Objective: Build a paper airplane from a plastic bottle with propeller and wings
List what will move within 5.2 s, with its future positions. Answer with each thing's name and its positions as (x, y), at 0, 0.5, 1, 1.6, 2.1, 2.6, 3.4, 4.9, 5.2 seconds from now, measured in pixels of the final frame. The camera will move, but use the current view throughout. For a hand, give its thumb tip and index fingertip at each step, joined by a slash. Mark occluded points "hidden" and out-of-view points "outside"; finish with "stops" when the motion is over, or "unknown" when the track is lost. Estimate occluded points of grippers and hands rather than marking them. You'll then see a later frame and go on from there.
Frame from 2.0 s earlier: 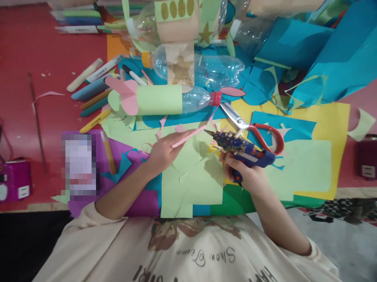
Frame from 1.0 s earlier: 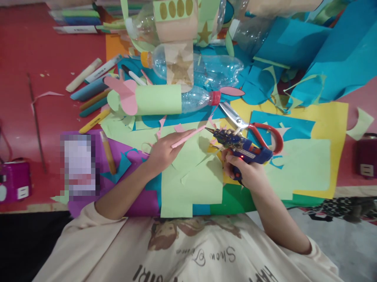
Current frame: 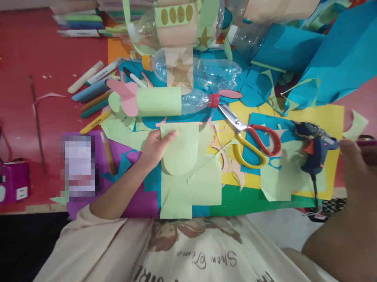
red-capped bottle with green wrap and pink tail: (168, 101) (166, 103) (213, 134) (208, 135) (207, 138) (206, 141) (205, 141) (206, 135) (205, 133)
light green paper wing: (180, 148) (173, 149) (172, 160) (169, 157) (168, 153) (169, 153) (169, 153) (166, 124) (166, 125)
left hand: (178, 130)/(177, 137) (173, 136)/(170, 141) (181, 149)/(176, 154) (181, 142)/(175, 147) (184, 137)/(179, 143) (184, 136)/(182, 142) (186, 137)/(182, 142) (182, 133)/(184, 144) unknown
right hand: (336, 141)/(347, 160) (201, 110)/(191, 88) (227, 168)/(231, 141) (217, 166)/(219, 134) (215, 171)/(217, 139) (214, 172)/(216, 141) (213, 173)/(216, 140) (204, 168)/(220, 130) (207, 144)/(214, 114)

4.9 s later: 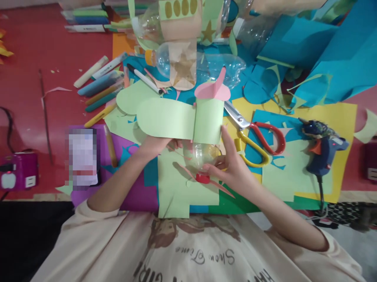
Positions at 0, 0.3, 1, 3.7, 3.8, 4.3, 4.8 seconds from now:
red-capped bottle with green wrap and pink tail: (207, 131) (206, 129) (205, 129) (203, 129) (203, 126) (203, 124) (194, 119)
light green paper wing: (134, 96) (134, 96) (134, 96) (134, 96) (134, 96) (138, 89) (87, 64)
right hand: (204, 164)/(222, 127) (208, 140)/(216, 110) (204, 140)/(216, 105) (203, 150)/(213, 106) (203, 147)/(213, 107) (205, 142)/(210, 112) (205, 146)/(196, 127)

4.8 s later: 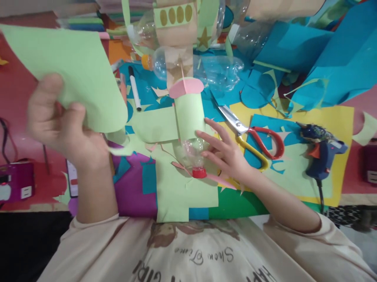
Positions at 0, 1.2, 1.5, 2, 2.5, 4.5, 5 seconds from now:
blue hot glue gun: (324, 147) (324, 147) (324, 147) (324, 147) (324, 147) hidden (264, 155)
red-capped bottle with green wrap and pink tail: (191, 125) (169, 108) (172, 97) (168, 109) stops
light green paper wing: (80, 77) (245, 132) (250, 133) (192, 147) (212, 195) (189, 152) (191, 145)
left hand: (84, 110)/(58, 81) (193, 163)/(196, 131) (192, 157)/(194, 132) (196, 152)/(199, 148) (208, 199)/(208, 200) (187, 143)/(189, 147) (187, 147)/(198, 139)
right hand: (204, 153)/(194, 134) (253, 120)/(252, 119) (262, 121)/(261, 118) (201, 152)/(206, 154) (232, 139)/(225, 131) unknown

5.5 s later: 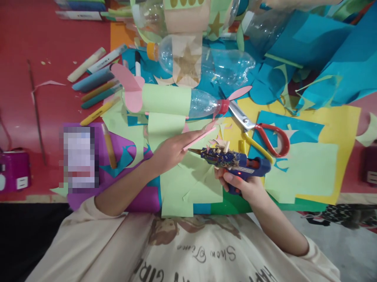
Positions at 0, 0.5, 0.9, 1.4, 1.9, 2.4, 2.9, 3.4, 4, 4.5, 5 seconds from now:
blue hot glue gun: (234, 163) (232, 165) (232, 166) (235, 163) (239, 162) (241, 160) (245, 159) (247, 157) (250, 155) (253, 153) (256, 151)
right hand: (222, 174)/(220, 180) (219, 174)/(222, 182) (219, 173)/(223, 182) (220, 172)/(225, 182) (222, 171)/(227, 178) (223, 169)/(229, 177) (227, 166)/(231, 175) (229, 164)/(231, 172) (231, 162)/(234, 171) (234, 159)/(238, 169) (237, 157)/(242, 167)

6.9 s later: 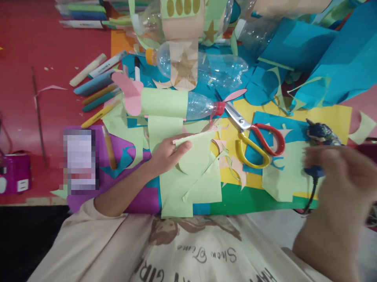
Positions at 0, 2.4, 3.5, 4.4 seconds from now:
red-capped bottle with green wrap and pink tail: (172, 103) (194, 140) stops
light green paper wing: (194, 151) (265, 163) (236, 143) (235, 142)
left hand: (193, 142)/(199, 137) (177, 152)/(206, 159) (198, 169)/(203, 154) (202, 172)/(198, 154)

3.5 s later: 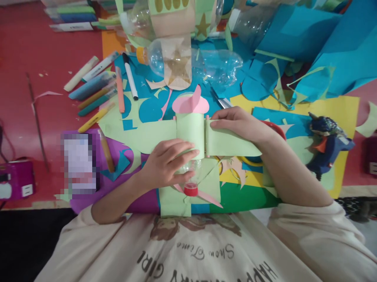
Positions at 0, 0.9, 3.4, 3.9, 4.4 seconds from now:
right hand: (204, 124)/(211, 128) (204, 126)/(210, 129) (208, 153)/(214, 157) (206, 153)/(201, 147) (205, 154)/(196, 143)

